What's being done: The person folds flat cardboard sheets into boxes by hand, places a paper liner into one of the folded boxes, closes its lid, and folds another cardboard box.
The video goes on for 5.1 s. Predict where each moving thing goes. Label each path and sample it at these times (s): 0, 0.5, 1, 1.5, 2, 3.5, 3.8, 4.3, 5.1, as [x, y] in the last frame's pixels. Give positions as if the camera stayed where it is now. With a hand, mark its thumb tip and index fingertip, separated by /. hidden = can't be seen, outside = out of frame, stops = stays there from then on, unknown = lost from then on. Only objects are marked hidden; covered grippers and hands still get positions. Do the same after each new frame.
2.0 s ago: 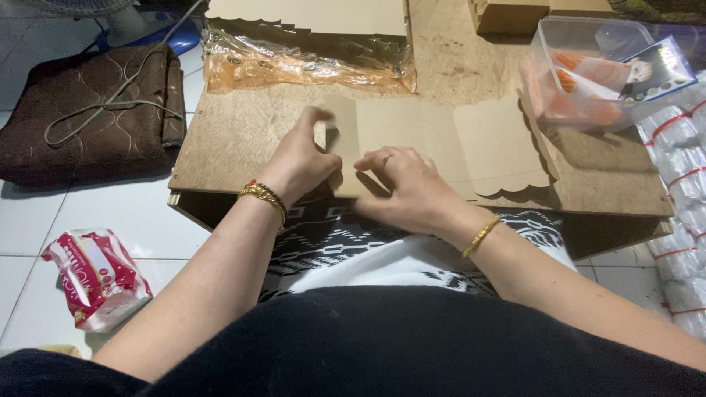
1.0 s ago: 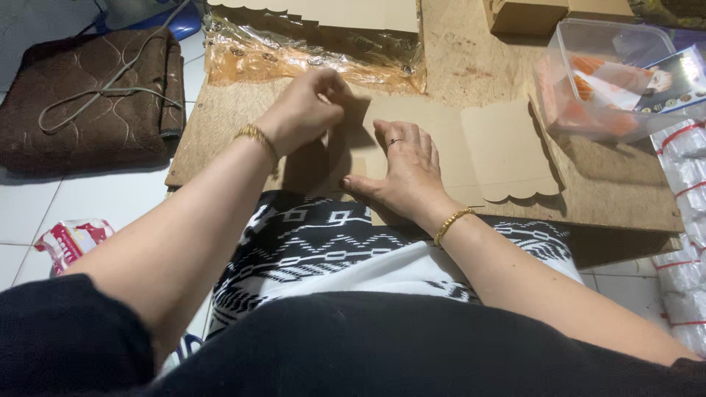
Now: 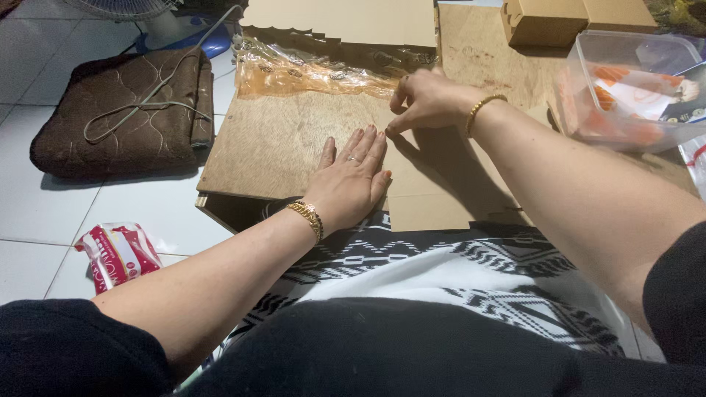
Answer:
brown cardboard box blank with scalloped flaps: [469, 171] [476, 167] [470, 174] [476, 173] [464, 173] [448, 173] stops
left hand: [386, 172]/[381, 133] [385, 172]/[387, 133] [385, 175]/[385, 139] [390, 172]/[401, 137] [425, 172]/[430, 137] [449, 187]/[431, 128] stops
right hand: [390, 136]/[400, 108] [393, 169]/[396, 141] [414, 203]/[442, 139] [437, 185]/[439, 167] [427, 186]/[468, 131] [446, 126]/[442, 122] [443, 133]/[442, 110] [441, 132]/[442, 121] [460, 154]/[456, 144]

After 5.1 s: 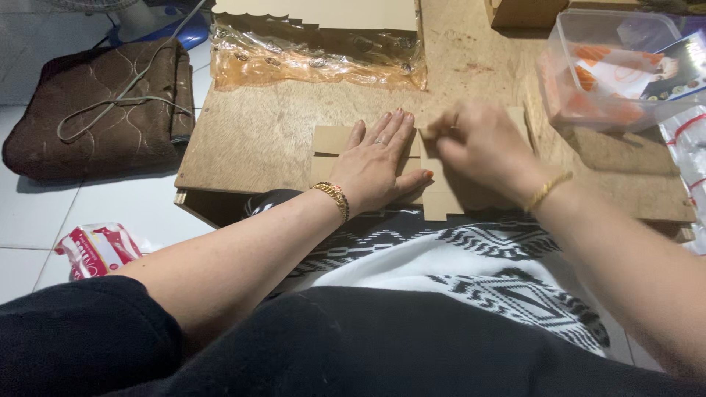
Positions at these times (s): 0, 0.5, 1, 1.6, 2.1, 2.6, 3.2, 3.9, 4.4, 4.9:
brown cardboard box blank with scalloped flaps: [428, 162] [427, 164] [427, 161] [408, 154] [387, 152] [386, 153] [386, 157] [387, 154] [379, 157] [381, 162]
left hand: [429, 176]/[410, 114] [427, 175]/[422, 130] [418, 167]/[422, 129] [451, 170]/[442, 127] [397, 165]/[395, 120] [406, 159]/[392, 134] [407, 161]/[393, 115] [412, 162]/[391, 96] [409, 155]/[404, 133] [418, 164]/[404, 139]
right hand: [441, 142]/[437, 132] [431, 163]/[442, 133] [445, 181]/[448, 152] [505, 147]/[506, 125] [466, 144]/[470, 102] [475, 140]/[471, 134] [444, 140]/[440, 115] [450, 138]/[441, 113] [426, 161]/[431, 132] [440, 161]/[450, 135]

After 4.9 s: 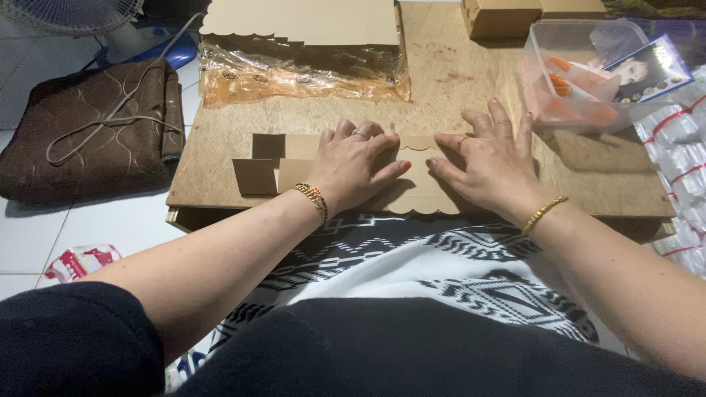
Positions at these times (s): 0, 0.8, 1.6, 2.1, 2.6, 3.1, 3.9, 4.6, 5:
brown cardboard box blank with scalloped flaps: [373, 169] [373, 165] [366, 165] [367, 168] [367, 146] [388, 148] [432, 91] [430, 90] [439, 88]
left hand: [408, 169]/[395, 145] [410, 177]/[403, 153] [415, 190]/[394, 158] [424, 193]/[397, 153] [336, 40]/[332, 39] [321, 203]/[322, 197] [378, 144]/[385, 145] [385, 141]/[393, 144] [393, 144]/[399, 147]
right hand: [430, 166]/[439, 139] [436, 191]/[444, 180] [472, 220]/[469, 191] [470, 191]/[489, 171] [381, 154]/[374, 136] [384, 184]/[394, 180] [420, 150]/[412, 158] [418, 144]/[412, 154] [424, 146]/[417, 156]

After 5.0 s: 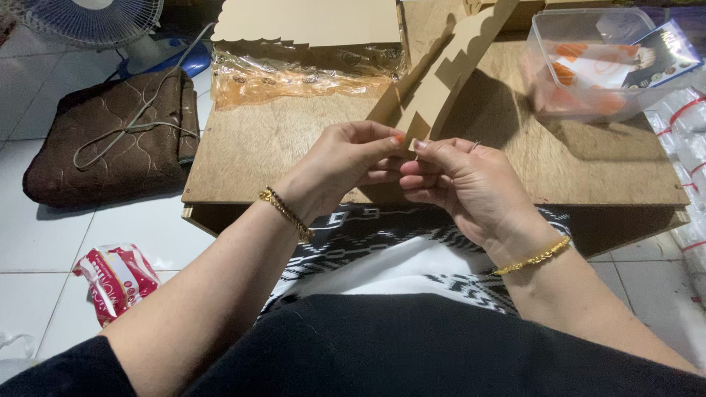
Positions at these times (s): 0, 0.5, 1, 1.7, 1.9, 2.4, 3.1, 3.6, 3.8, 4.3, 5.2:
brown cardboard box blank with scalloped flaps: [439, 86] [439, 91] [447, 88] [526, 106] [523, 113] [375, 160] [396, 131] [379, 139] [380, 143] [381, 149] [358, 181]
left hand: [396, 142]/[403, 145] [415, 154]/[424, 149] [427, 163]/[436, 158] [450, 137]/[473, 116] [435, 106]/[456, 88] [431, 109]/[445, 101] [410, 66]/[421, 49] [405, 72]/[419, 41] [413, 72]/[424, 56] [425, 89]/[431, 72] [434, 133]/[434, 128]
right hand: [426, 143]/[420, 153] [440, 159]/[436, 163] [439, 163]/[440, 164] [634, 91]/[630, 78] [585, 66]/[580, 54] [444, 121]/[443, 148] [456, 52]/[447, 68] [439, 50]/[435, 64] [441, 56]/[436, 71] [447, 79]/[450, 85] [445, 129]/[436, 132]

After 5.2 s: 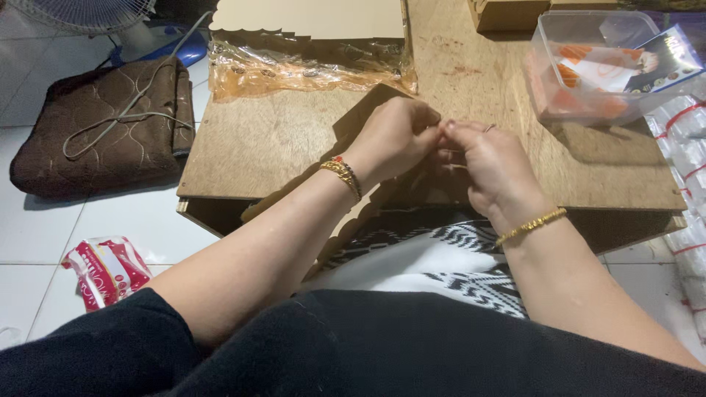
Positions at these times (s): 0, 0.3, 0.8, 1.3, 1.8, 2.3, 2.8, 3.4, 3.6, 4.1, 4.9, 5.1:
brown cardboard box blank with scalloped flaps: [359, 176] [349, 176] [362, 185] [365, 188] [371, 186] [366, 167] [370, 152] [355, 124] [348, 133] [345, 139] [344, 147] [343, 148]
left hand: [436, 130]/[436, 125] [425, 130]/[423, 131] [423, 138]/[424, 153] [428, 150]/[422, 154] [376, 179]/[370, 182] [383, 189]/[382, 188] [389, 149]/[391, 149] [382, 126]/[387, 128] [377, 128]/[386, 127] [375, 131]/[385, 133] stops
right hand: [447, 126]/[438, 129] [439, 145]/[434, 140] [441, 150]/[434, 144] [433, 141]/[442, 160] [431, 165]/[436, 181] [407, 181]/[414, 182] [417, 143]/[418, 154] [417, 116]/[414, 130] [415, 113]/[409, 128] [411, 115]/[404, 131] [402, 125]/[399, 142] [404, 120]/[403, 140]

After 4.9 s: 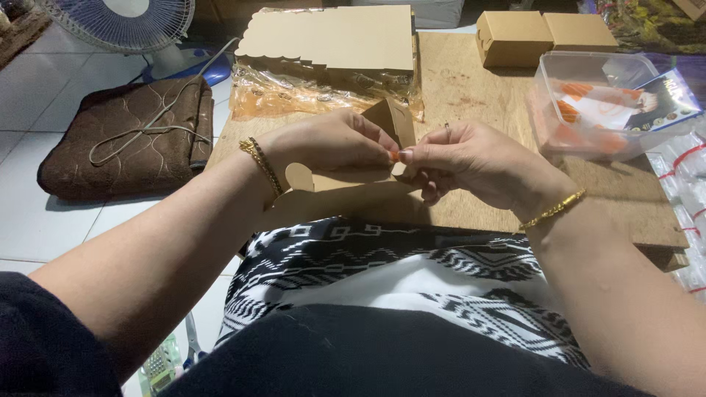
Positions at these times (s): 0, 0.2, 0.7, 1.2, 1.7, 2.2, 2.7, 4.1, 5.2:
brown cardboard box blank with scalloped flaps: [355, 171] [355, 172] [355, 170] [356, 175] [370, 167] [367, 166] [377, 166] [411, 169] [415, 130]
left hand: [387, 158]/[395, 161] [386, 160]/[395, 161] [383, 160]/[394, 159] [390, 161]/[400, 159] [397, 156]/[402, 160] [389, 135]/[390, 148] [392, 134]/[390, 140] [388, 150]/[349, 91] [419, 127]/[425, 124]
right hand: [412, 154]/[408, 170] [414, 150]/[412, 168] [413, 150]/[416, 170] [412, 153]/[415, 170] [411, 153]/[410, 156] [419, 171]/[401, 157] [434, 149]/[424, 123] [423, 145]/[423, 131] [452, 129]/[449, 137]

